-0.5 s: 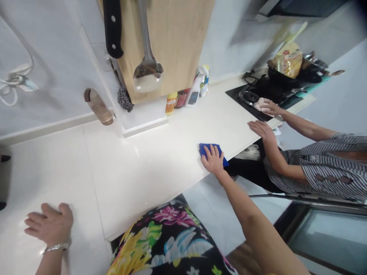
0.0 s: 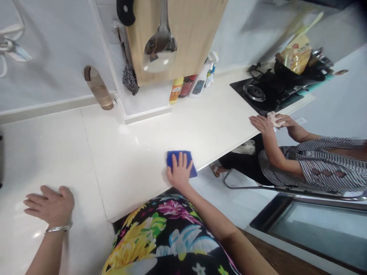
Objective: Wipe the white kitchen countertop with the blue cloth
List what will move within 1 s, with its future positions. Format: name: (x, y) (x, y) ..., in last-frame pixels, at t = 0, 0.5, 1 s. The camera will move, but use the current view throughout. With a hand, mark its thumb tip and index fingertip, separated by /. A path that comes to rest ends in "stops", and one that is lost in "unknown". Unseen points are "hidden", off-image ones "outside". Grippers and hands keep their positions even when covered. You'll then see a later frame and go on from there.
blue cloth: (181, 163) (161, 169) (177, 166)
right hand: (169, 168)/(174, 155) (150, 182)/(149, 166) (171, 179)/(168, 164)

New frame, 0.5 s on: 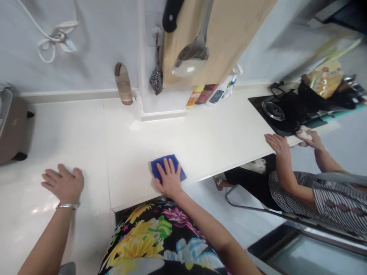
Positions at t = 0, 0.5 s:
blue cloth: (168, 169) (184, 169)
right hand: (156, 179)/(157, 164) (175, 181)/(175, 165)

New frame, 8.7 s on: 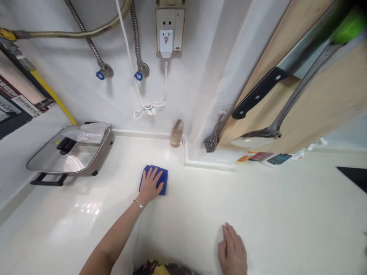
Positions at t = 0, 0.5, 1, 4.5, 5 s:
blue cloth: (154, 180) (158, 153) (160, 147) (130, 146) (154, 149)
left hand: (162, 182)/(162, 171) (165, 154)/(164, 146) (167, 147)/(165, 141) (139, 146)/(137, 140) (162, 150)/(161, 143)

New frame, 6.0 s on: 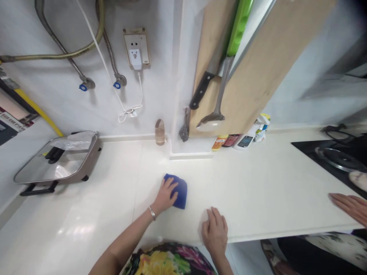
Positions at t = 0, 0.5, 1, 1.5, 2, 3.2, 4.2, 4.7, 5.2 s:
blue cloth: (175, 191) (174, 190) (174, 201) (196, 177) (187, 194) (200, 195) (194, 198) (248, 187) (239, 160)
left hand: (175, 192)/(177, 183) (169, 180)/(172, 178) (168, 211)/(171, 210) (194, 166)/(194, 165) (162, 184)/(164, 183) (135, 202)/(128, 193) (134, 202)/(127, 193) unknown
right hand: (208, 222)/(209, 210) (208, 221)/(209, 210) (186, 224)/(189, 204) (208, 182)/(206, 180) (198, 210)/(193, 203) (221, 186)/(222, 186) (186, 200)/(183, 187) (238, 187)/(237, 176) (230, 159)/(232, 153)

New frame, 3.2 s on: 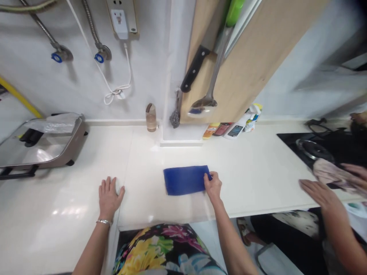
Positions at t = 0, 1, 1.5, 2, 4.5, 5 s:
blue cloth: (187, 180) (181, 183) (231, 174) (227, 149) (233, 164) (221, 143)
right hand: (206, 173)/(208, 173) (173, 185)/(171, 173) (223, 174)/(223, 164) (219, 148)/(221, 142) (225, 162)/(231, 156) (215, 144)/(218, 138)

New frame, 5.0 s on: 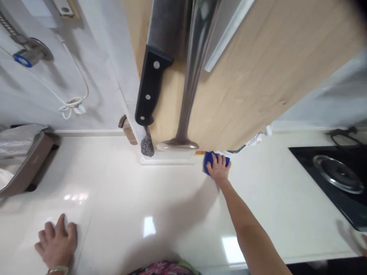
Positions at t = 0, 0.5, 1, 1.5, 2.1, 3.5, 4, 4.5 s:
blue cloth: (216, 163) (189, 182) (139, 191) (128, 166) (127, 175) (211, 235) (147, 212) (119, 172)
left hand: (72, 222)/(63, 214) (70, 228)/(62, 220) (68, 232)/(61, 223) (69, 232)/(62, 223) (67, 232)/(60, 223) (45, 231)/(40, 225) unknown
right hand: (210, 163)/(213, 155) (181, 183)/(186, 171) (130, 197)/(130, 182) (121, 170)/(123, 158) (120, 178)/(123, 165) (205, 234)/(205, 219) (142, 216)/(140, 200) (114, 174)/(113, 164)

